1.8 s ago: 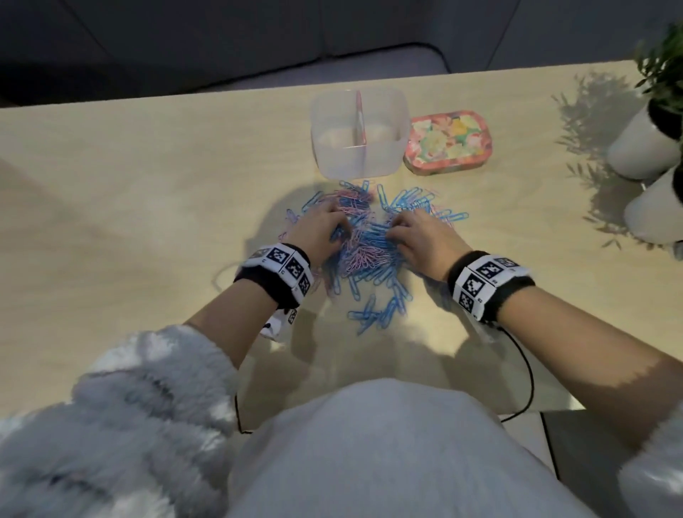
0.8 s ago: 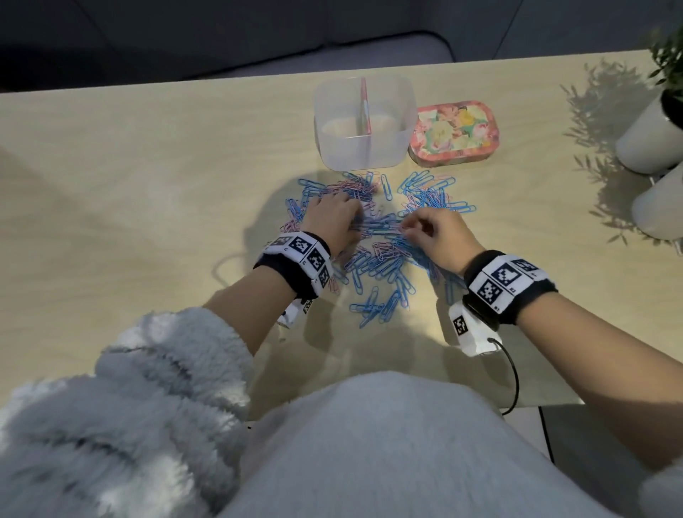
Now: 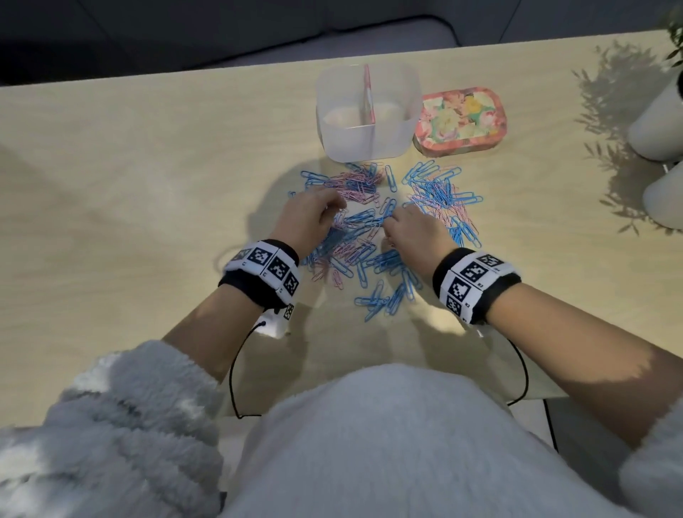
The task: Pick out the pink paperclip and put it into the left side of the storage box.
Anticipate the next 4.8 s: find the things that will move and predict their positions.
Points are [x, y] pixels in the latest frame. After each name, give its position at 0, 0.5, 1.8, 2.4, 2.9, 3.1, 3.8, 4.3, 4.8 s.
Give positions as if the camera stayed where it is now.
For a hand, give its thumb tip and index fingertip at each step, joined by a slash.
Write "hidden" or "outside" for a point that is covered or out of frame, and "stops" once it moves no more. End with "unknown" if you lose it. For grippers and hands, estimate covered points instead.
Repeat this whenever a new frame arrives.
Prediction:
pink paperclip: hidden hidden hidden hidden hidden hidden [366, 190] [367, 122] hidden
left hand: [331, 206]/[341, 205] [339, 243]/[348, 239] [329, 197]/[328, 192] [341, 75]/[353, 84] [348, 226]/[351, 210] [338, 214]/[342, 205] [325, 187]/[324, 179] [333, 188]/[339, 189] [333, 184]/[338, 181]
right hand: [395, 235]/[388, 223] [370, 101]/[361, 108] [368, 233]/[362, 234] [389, 213]/[383, 217] [389, 198]/[380, 192] [393, 189]/[381, 187] [370, 191]/[370, 191] [366, 126]/[370, 130] [372, 123]/[364, 122]

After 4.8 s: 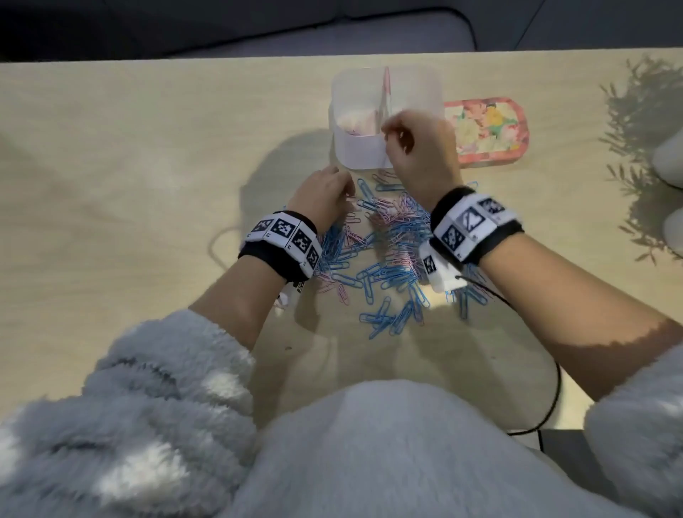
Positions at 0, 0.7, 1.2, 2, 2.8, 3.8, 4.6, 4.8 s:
left hand: [343, 192]/[348, 189] [356, 93]/[372, 106] [337, 217]/[337, 208] [346, 184]/[345, 180] [337, 213]/[346, 216] [385, 190]/[391, 182] [365, 203]/[368, 203] [366, 206]/[371, 198]
right hand: [391, 134]/[381, 132] [394, 190]/[386, 189] [387, 201]/[385, 201] [402, 201]/[406, 210] [370, 109]/[378, 123] [429, 207]/[409, 208] [401, 220]/[398, 218] [419, 201]/[418, 202]

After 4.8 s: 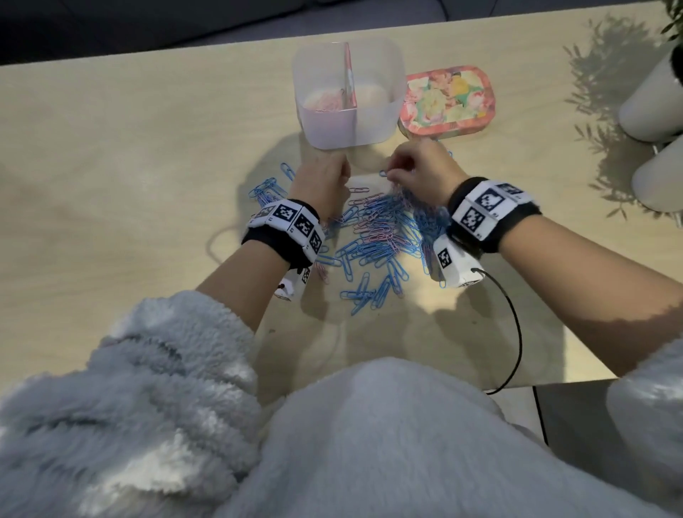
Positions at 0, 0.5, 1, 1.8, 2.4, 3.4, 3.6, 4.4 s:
left hand: [339, 184]/[343, 176] [357, 194]/[356, 188] [342, 180]/[344, 181] [366, 181]/[361, 185] [358, 187]/[352, 187] [376, 148]/[391, 147] [390, 193]/[403, 180] [362, 181]/[363, 177]
right hand: [390, 175]/[390, 177] [400, 163]/[420, 175] [393, 185]/[406, 182] [317, 74]/[317, 77] [404, 218]/[391, 226] [440, 186]/[425, 178] [432, 202]/[415, 199] [477, 178]/[470, 181]

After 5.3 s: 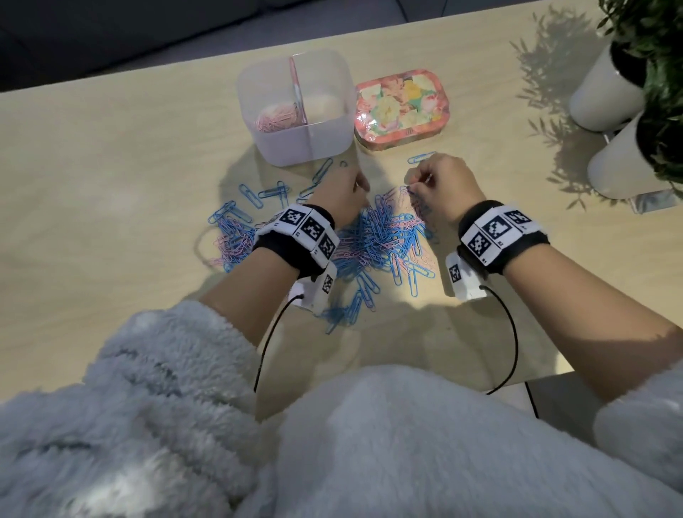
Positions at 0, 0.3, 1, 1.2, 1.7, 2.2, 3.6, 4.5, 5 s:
left hand: [360, 190]/[364, 190] [385, 199]/[372, 202] [372, 198]/[362, 191] [372, 179]/[367, 183] [388, 173]/[383, 192] [385, 202]/[380, 196] [379, 172]/[372, 173] [223, 100]/[256, 83] [198, 234]/[206, 229]
right hand: [414, 188]/[409, 190] [410, 195]/[407, 196] [438, 172]/[434, 168] [431, 197]/[429, 202] [431, 195]/[435, 204] [403, 205]/[403, 203] [435, 197]/[435, 200] [277, 72]/[287, 69] [244, 136]/[229, 137]

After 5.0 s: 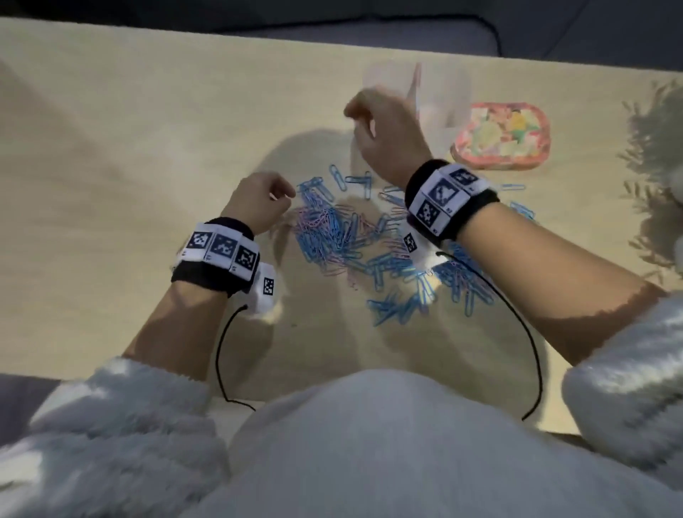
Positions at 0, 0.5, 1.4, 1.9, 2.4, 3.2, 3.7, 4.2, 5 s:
pink paperclip: hidden hidden hidden hidden hidden hidden [298, 202] [299, 209] [324, 166]
left hand: [285, 197]/[292, 195] [308, 242]/[301, 231] [300, 218]/[300, 212] [284, 213]/[279, 205] [282, 196]/[286, 215] [305, 206]/[295, 206] [288, 195]/[289, 198] [290, 197]/[298, 208] [295, 200]/[289, 202]
right hand: [364, 120]/[347, 117] [369, 224]/[359, 221] [355, 206]/[348, 209] [356, 217]/[351, 212] [343, 226]/[344, 222] [349, 190]/[354, 201] [343, 206]/[347, 205] [346, 224]/[343, 221] [320, 197]/[323, 197]

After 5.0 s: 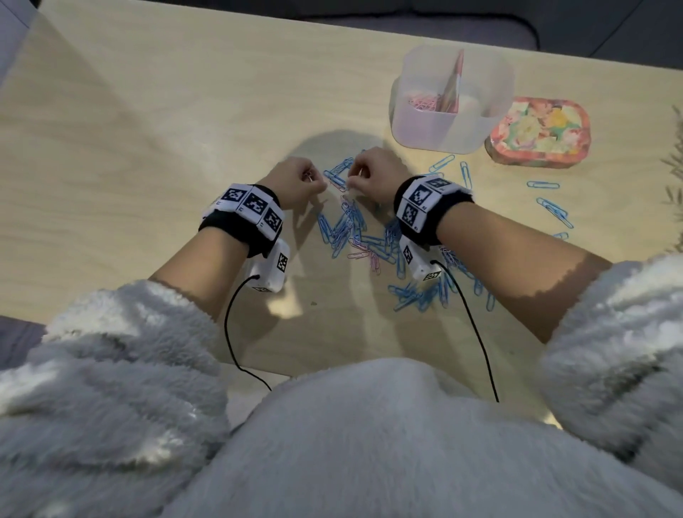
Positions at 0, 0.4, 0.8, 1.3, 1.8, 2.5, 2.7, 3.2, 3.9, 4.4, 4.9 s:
pink paperclip: [358, 149] [375, 125] hidden hidden hidden hidden hidden hidden hidden hidden hidden
blue paperclip: hidden hidden hidden hidden [337, 170] [325, 169] [331, 175] [345, 192] [342, 186] stops
left hand: [326, 181]/[320, 182] [373, 119]/[365, 123] [455, 53]/[445, 76] [366, 95]/[382, 96] [336, 175]/[326, 168] [321, 167]/[319, 159] [344, 164]/[333, 158] [341, 177]/[345, 177] [340, 228]/[332, 226] [340, 197]/[336, 194] [340, 221]/[334, 224]
right hand: [350, 179]/[353, 180] [373, 196]/[377, 195] [442, 175]/[446, 178] [417, 92]/[420, 83] [358, 175]/[344, 173] [347, 201]/[354, 193] [351, 206]/[356, 196] [401, 181]/[396, 186] [384, 202]/[390, 205] [376, 213]/[374, 221] [370, 230]/[374, 235]

